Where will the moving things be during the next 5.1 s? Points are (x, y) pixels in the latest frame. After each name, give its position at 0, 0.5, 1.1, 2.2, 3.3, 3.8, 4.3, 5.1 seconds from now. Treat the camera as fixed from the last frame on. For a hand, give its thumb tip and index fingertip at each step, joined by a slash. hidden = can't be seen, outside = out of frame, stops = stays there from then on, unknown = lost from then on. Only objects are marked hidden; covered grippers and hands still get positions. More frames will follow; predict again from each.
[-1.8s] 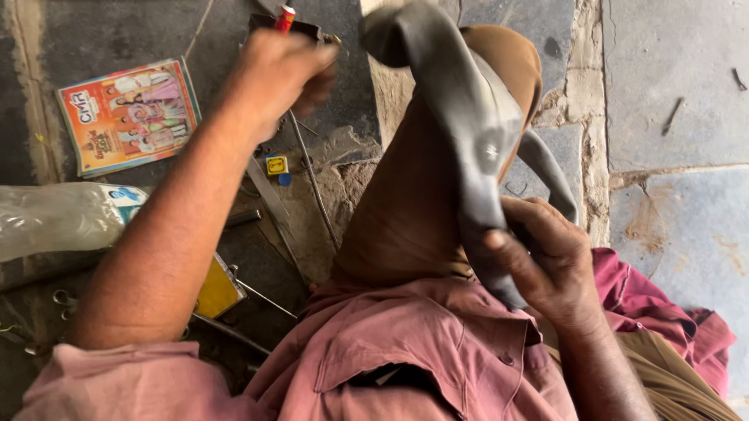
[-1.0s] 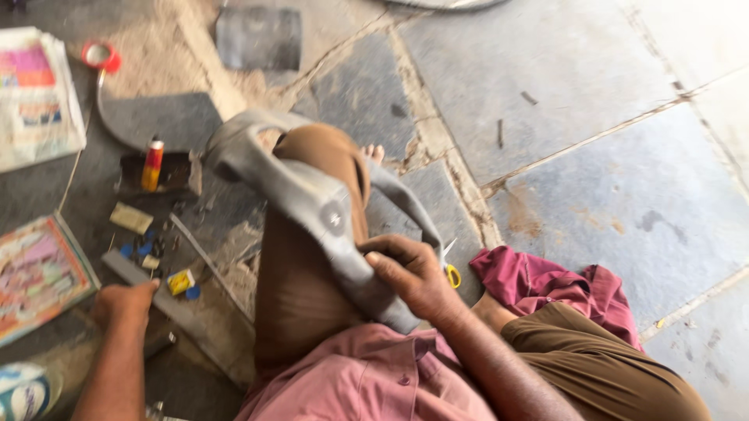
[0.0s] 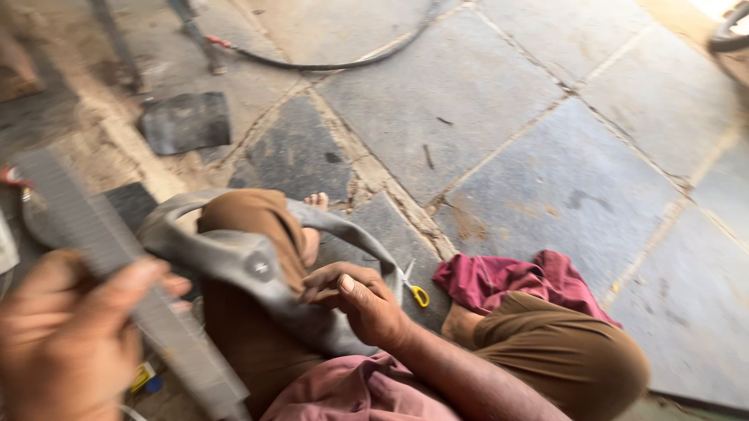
gray rubber inner tube: (246, 260) (226, 265) (233, 285) (384, 243) (381, 185) (377, 185) (384, 185) (383, 188)
flat metal file: (138, 287) (308, 225) (297, 241) (506, 129) (470, 168) (445, 181) (437, 209) (426, 212)
left hand: (133, 281)/(129, 277) (298, 282)/(277, 291) (282, 303)/(257, 286) (425, 212)/(429, 195) (395, 214)/(391, 190) (394, 216)/(398, 192) (407, 220)/(407, 198) (410, 227)/(404, 213)
right hand: (347, 282)/(309, 284) (338, 303)/(320, 283) (335, 308)/(318, 282) (472, 215)/(471, 197) (465, 244)/(473, 212) (470, 237)/(438, 222) (455, 275)/(464, 224) (458, 273)/(453, 238)

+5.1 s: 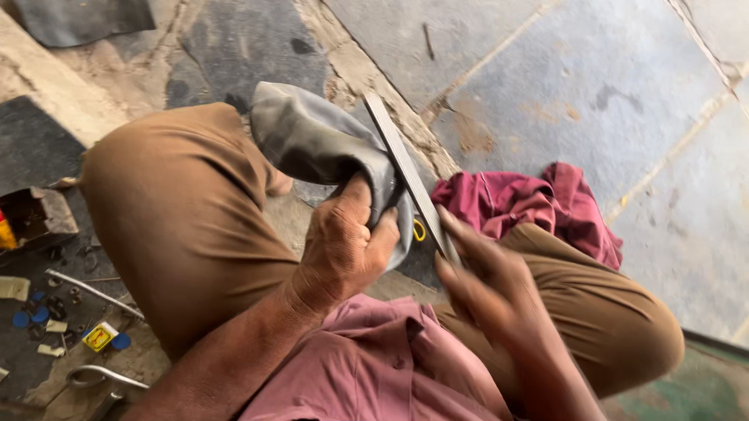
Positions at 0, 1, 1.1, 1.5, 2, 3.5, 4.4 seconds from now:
gray rubber inner tube: (357, 158) (364, 165) (357, 159) (351, 164) (345, 163) (339, 166) (357, 169)
flat metal file: (412, 187) (408, 169) (426, 201) (420, 193) (421, 223) (403, 194) (448, 170)
left hand: (390, 212)/(383, 190) (381, 210)/(382, 174) (378, 211)/(379, 180) (375, 202)/(379, 181) (378, 200)/(378, 194) (377, 213)/(378, 203) (373, 217)/(387, 179)
right hand: (445, 279)/(442, 221) (438, 247)/(436, 196) (461, 278)/(457, 221) (448, 271)/(448, 216) (443, 297)/(447, 237) (431, 279)/(437, 225) (450, 229)/(440, 186)

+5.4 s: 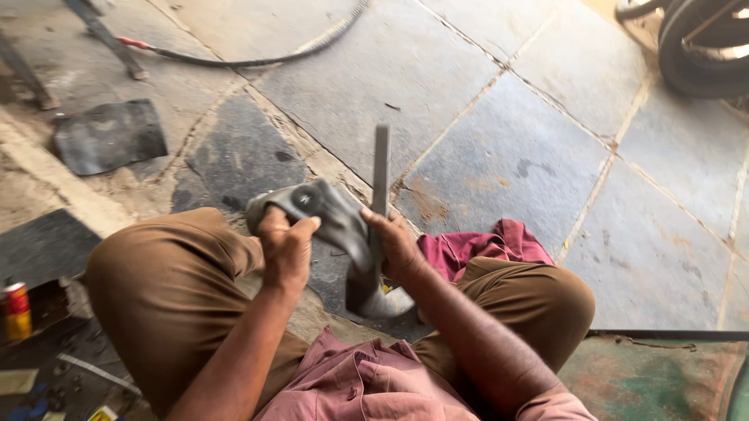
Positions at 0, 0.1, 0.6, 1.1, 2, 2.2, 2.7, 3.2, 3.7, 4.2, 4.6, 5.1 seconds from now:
gray rubber inner tube: (322, 208) (319, 199) (346, 145) (337, 149) (333, 160) (336, 162) (340, 165) (340, 174) (331, 167) (342, 150) (319, 144) (316, 142)
flat metal file: (379, 199) (375, 180) (416, 117) (395, 135) (394, 140) (391, 151) (399, 128) (384, 178) (384, 165) (397, 147) (410, 128) (366, 175)
left hand: (314, 219)/(312, 200) (311, 211)/(307, 193) (307, 122)/(319, 158) (302, 138)/(325, 136) (321, 151)/(325, 176) (326, 151)/(326, 179) (314, 155)/(327, 169) (325, 155)/(321, 187) (314, 146)/(316, 166) (363, 171)/(356, 149) (334, 159)/(328, 141) (334, 163)/(328, 141)
right hand: (364, 213)/(356, 220) (357, 209)/(354, 210) (390, 167)/(389, 168) (377, 164)/(375, 165) (372, 171)/(369, 171) (373, 176)/(371, 178) (380, 168)/(378, 173) (372, 193)/(368, 195) (370, 186)/(368, 189) (383, 165)/(380, 167) (402, 160)/(397, 163) (392, 210)/(390, 187)

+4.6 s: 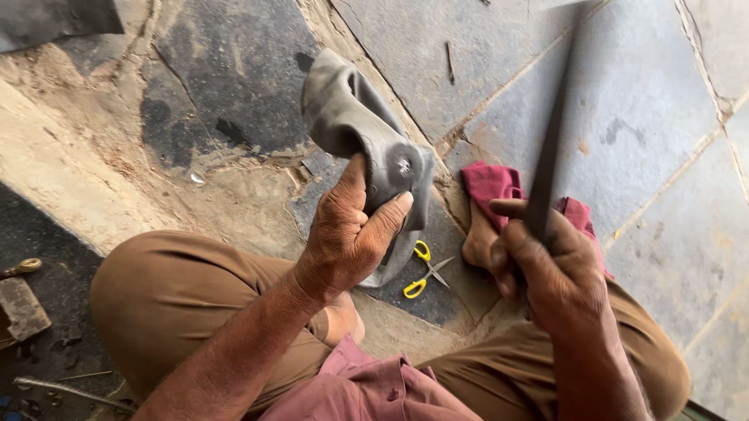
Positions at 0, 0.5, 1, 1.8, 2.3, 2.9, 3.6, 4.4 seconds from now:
gray rubber inner tube: (384, 152) (378, 143) (383, 179) (381, 189) (388, 192) (389, 193) (379, 193) (387, 196)
flat metal file: (548, 164) (438, 204) (443, 254) (462, 275) (464, 259) (473, 239) (442, 232) (450, 242)
left hand: (405, 197)/(401, 151) (401, 198)/(401, 147) (422, 254)/(422, 203) (414, 245)/(413, 209) (407, 239)/(404, 193) (405, 239)/(406, 197) (408, 245)/(408, 202) (422, 249)/(425, 218)
right hand: (513, 221)/(495, 205) (467, 302)/(469, 241) (474, 316)/(476, 251) (491, 359)/(485, 292) (519, 318)/(467, 265) (486, 332)/(490, 266) (459, 310)/(468, 245) (467, 321)/(477, 257)

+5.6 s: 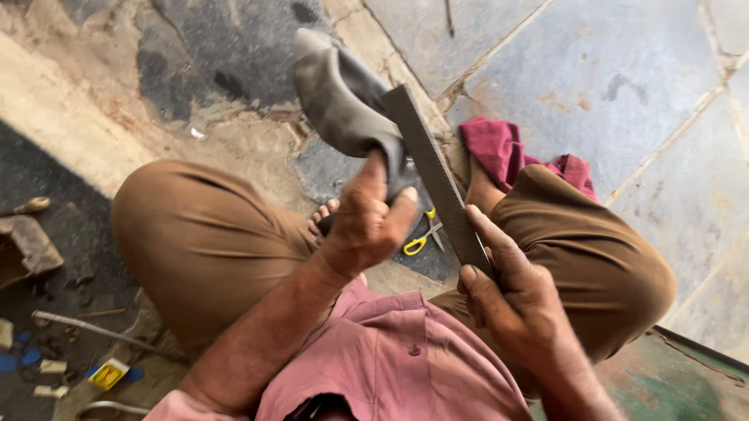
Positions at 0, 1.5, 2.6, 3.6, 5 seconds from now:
flat metal file: (442, 193) (429, 150) (424, 175) (423, 173) (441, 196)
left hand: (402, 192)/(401, 155) (398, 172)/(405, 152) (392, 169)/(399, 155) (391, 172)/(384, 175) (396, 186)/(394, 171)
right hand: (468, 264)/(471, 200) (441, 225)/(453, 168) (439, 248)/(449, 191) (440, 242)/(451, 190) (459, 276)/(467, 214)

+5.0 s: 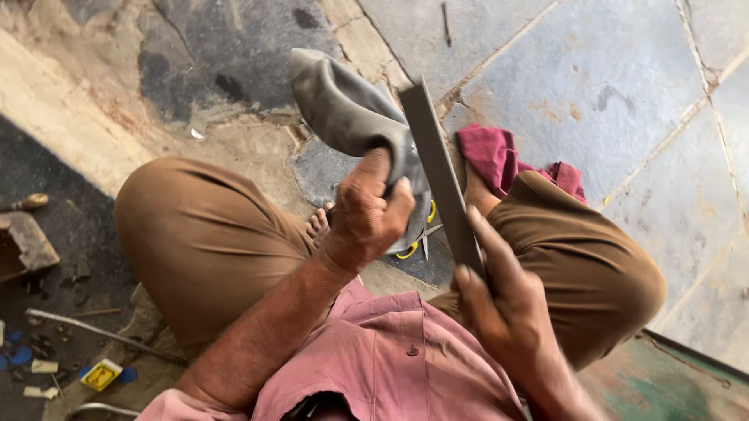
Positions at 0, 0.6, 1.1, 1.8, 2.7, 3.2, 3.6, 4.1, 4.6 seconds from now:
flat metal file: (446, 193) (427, 163) (426, 140) (435, 201) (429, 188) (418, 173) (428, 189) (427, 182) (424, 143)
right hand: (461, 273)/(471, 212) (446, 236)/(455, 179) (445, 218)/(458, 160) (459, 266)/(460, 204) (447, 255)/(454, 195) (439, 241)/(447, 185) (443, 251)/(451, 192) (448, 242)/(453, 184) (445, 218)/(451, 164)

